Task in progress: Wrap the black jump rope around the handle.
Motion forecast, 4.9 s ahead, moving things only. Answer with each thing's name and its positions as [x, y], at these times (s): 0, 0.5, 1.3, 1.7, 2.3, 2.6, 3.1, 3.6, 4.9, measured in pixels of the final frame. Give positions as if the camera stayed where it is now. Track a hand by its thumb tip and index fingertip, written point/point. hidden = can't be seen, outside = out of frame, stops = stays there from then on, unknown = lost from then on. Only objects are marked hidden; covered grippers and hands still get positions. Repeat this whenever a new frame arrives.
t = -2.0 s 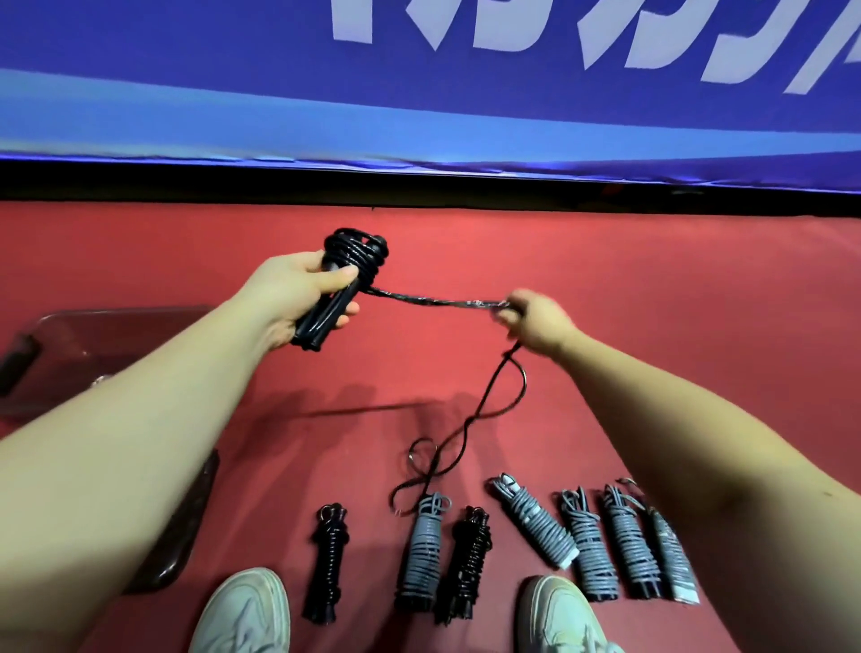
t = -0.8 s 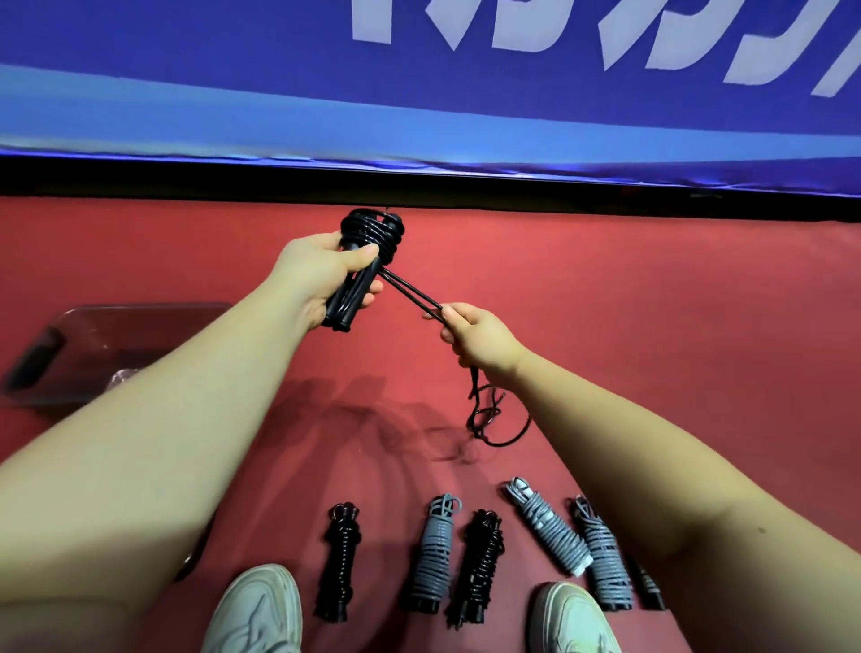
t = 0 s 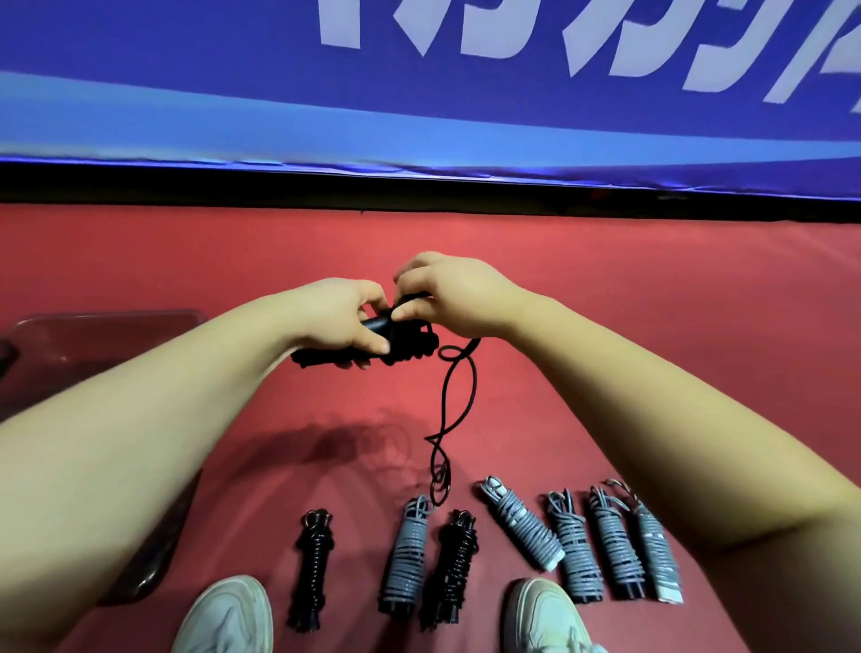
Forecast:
black jump rope: [379, 342] [386, 370] [375, 210] [367, 192] [349, 180] [437, 288] [402, 313] [389, 269] [390, 238]
left hand: [381, 346]/[385, 322] [389, 380]/[381, 347] [372, 219]/[378, 228] [362, 190]/[382, 206] [335, 159]/[350, 188] [448, 285]/[427, 292] [432, 307]/[422, 308] [388, 246]/[385, 255] [379, 209]/[381, 226]
right hand: [388, 310]/[392, 305] [402, 343]/[395, 327] [402, 223]/[393, 259] [395, 212]/[382, 194] [430, 256]/[409, 280] [447, 306]/[446, 314] [424, 276]/[419, 283] [403, 266]/[406, 254] [413, 267]/[420, 284]

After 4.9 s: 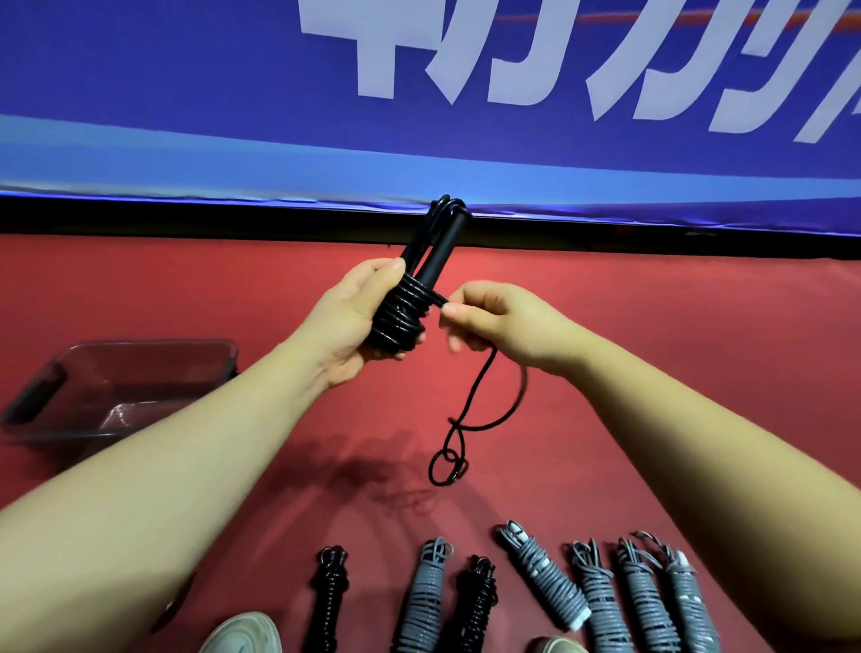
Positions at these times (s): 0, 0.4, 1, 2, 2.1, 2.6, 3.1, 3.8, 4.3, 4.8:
black jump rope: [417, 283] [444, 399] [399, 331] [432, 317] [445, 349] [408, 372] [342, 311] [375, 311] [311, 326] [336, 344]
left hand: [407, 256]/[408, 271] [456, 402]/[446, 391] [403, 314]/[411, 296] [438, 297]/[453, 309] [457, 337]/[471, 341] [421, 371]/[429, 369] [349, 298]/[357, 276] [379, 291]/[388, 269] [309, 314]/[320, 308] [335, 327]/[345, 312]
right hand: [438, 310]/[444, 327] [462, 383]/[470, 380] [432, 345]/[412, 330] [462, 351]/[447, 362] [474, 355]/[469, 370] [439, 351]/[437, 355] [481, 402]/[474, 407] [402, 381]/[394, 380] [443, 376]/[437, 392] [467, 344]/[469, 371]

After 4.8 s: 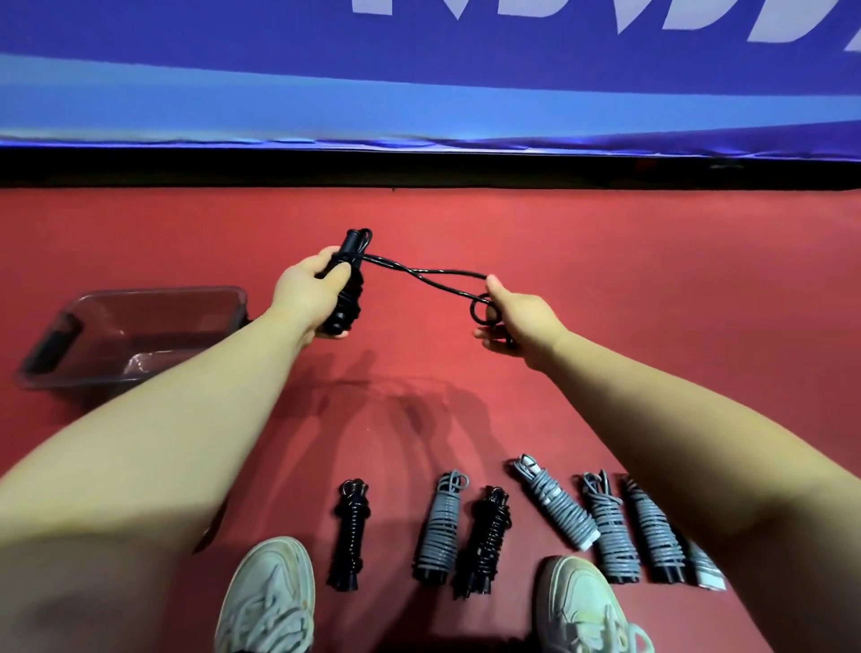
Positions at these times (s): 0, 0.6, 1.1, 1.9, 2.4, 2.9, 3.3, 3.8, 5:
black jump rope: [346, 283] [334, 270] [404, 272] [395, 259] [407, 262] [468, 362] [471, 286] [457, 265] [462, 238]
left hand: [343, 265]/[353, 249] [326, 264]/[339, 252] [404, 261]/[410, 233] [393, 239]/[394, 224] [407, 242]/[421, 229] [490, 350]/[509, 344] [481, 291]/[484, 244] [460, 242]/[476, 229] [460, 221]/[470, 185]
right hand: [481, 280]/[483, 308] [530, 326]/[513, 317] [483, 320]/[471, 322] [467, 294]/[453, 321] [500, 268]/[486, 287] [493, 323]/[512, 323] [512, 228]/[519, 250] [514, 269]/[502, 273] [504, 189]/[509, 196]

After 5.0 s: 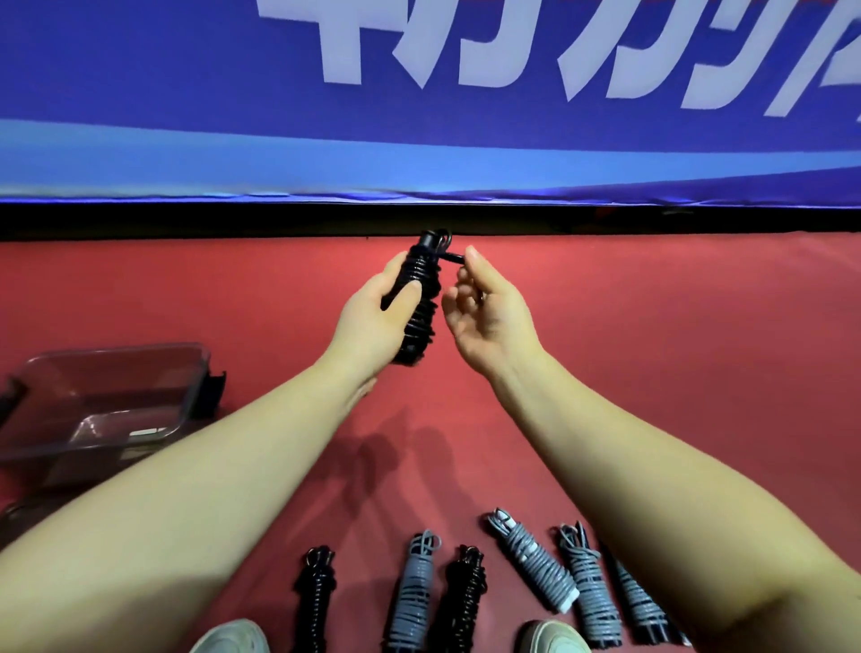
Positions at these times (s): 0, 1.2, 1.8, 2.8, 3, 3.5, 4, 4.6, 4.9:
black jump rope: [418, 299] [440, 323] [444, 321] [425, 325] [422, 326] [411, 337] [406, 342] [397, 354] [405, 366]
left hand: [416, 283]/[424, 249] [442, 324]/[436, 262] [441, 314]/[433, 257] [428, 302]/[405, 237] [436, 308]/[417, 241] [431, 332]/[432, 240] [421, 354]/[411, 310] [401, 364]/[402, 362] [411, 373]/[406, 373]
right hand: [457, 253]/[460, 260] [466, 264]/[470, 266] [477, 247]/[468, 259] [432, 257]/[430, 265] [448, 265]/[436, 258] [441, 272]/[451, 286] [448, 295]/[431, 279] [435, 339]/[427, 318] [426, 305]/[440, 302]

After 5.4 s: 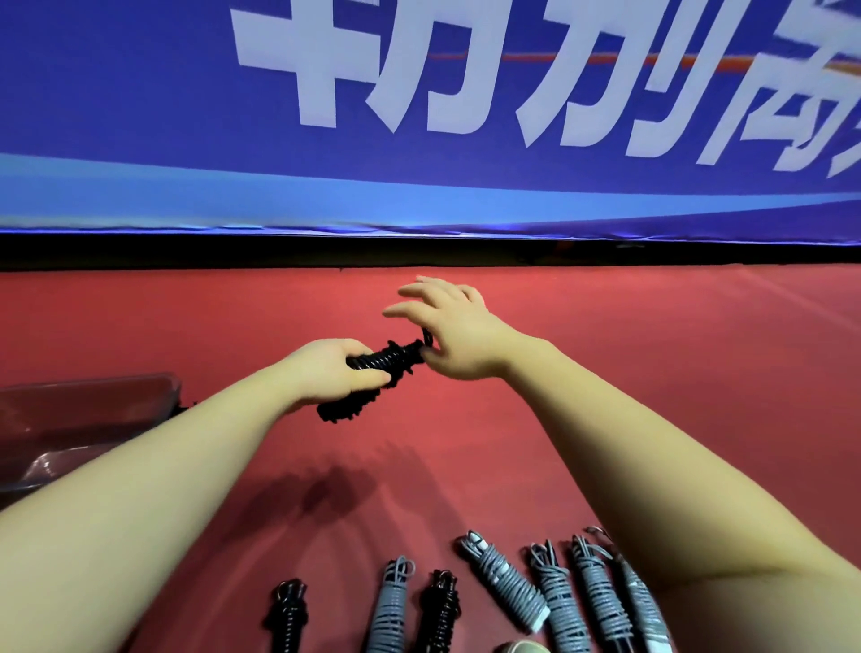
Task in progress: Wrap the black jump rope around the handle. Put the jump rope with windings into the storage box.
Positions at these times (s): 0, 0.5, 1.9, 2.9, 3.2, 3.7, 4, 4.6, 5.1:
black jump rope: [374, 374] [310, 340] [62, 439] [77, 459] stops
black jump rope: [287, 618] [287, 618] [287, 618] [287, 618] [287, 618] [199, 548] [147, 506] [42, 422] [38, 480]
left hand: [386, 377]/[381, 376] [291, 351]/[286, 316] outside [17, 415]/outside [205, 470]/[180, 422] [233, 552]/[190, 500] [209, 537]/[179, 485] outside outside
right hand: [421, 345]/[385, 305] [325, 381]/[323, 314] [48, 441]/[29, 409] [52, 425]/[51, 381] [227, 469]/[223, 420] unknown

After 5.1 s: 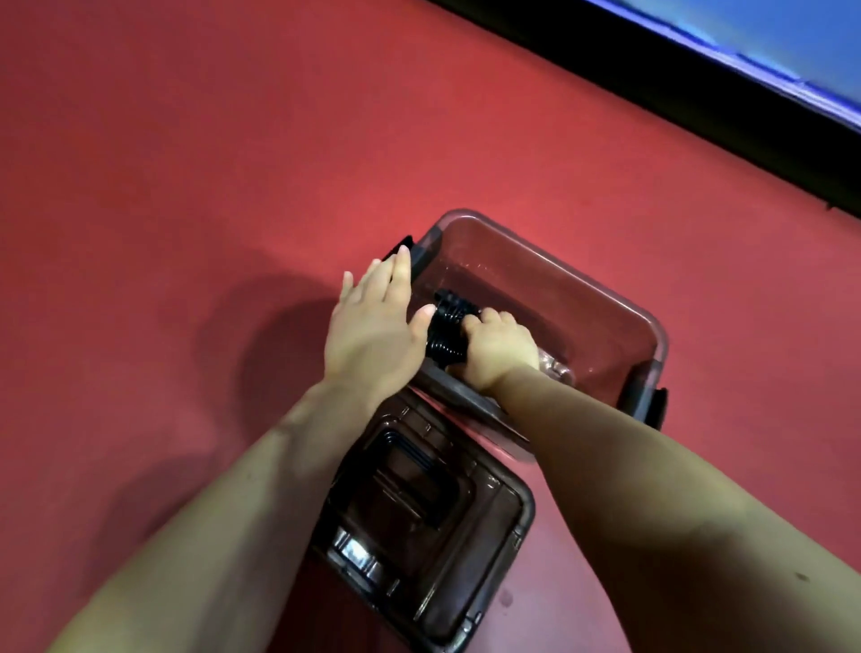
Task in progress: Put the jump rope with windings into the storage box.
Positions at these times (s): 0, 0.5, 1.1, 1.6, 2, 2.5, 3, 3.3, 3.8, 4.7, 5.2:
gray jump rope: outside outside outside outside outside outside [523, 330] [449, 360] [461, 378] [461, 378] hidden
left hand: [424, 297]/[398, 236] [432, 294]/[397, 232] [667, 506]/[636, 395] outside outside outside/[740, 589] [399, 298]/[366, 244] [404, 300]/[385, 245] [451, 285]/[406, 222] outside outside
right hand: [446, 362]/[465, 326] [452, 371]/[477, 283] [724, 540]/[802, 408] outside outside outside [526, 360]/[529, 280] [465, 368]/[435, 334] [479, 349]/[492, 278] outside outside

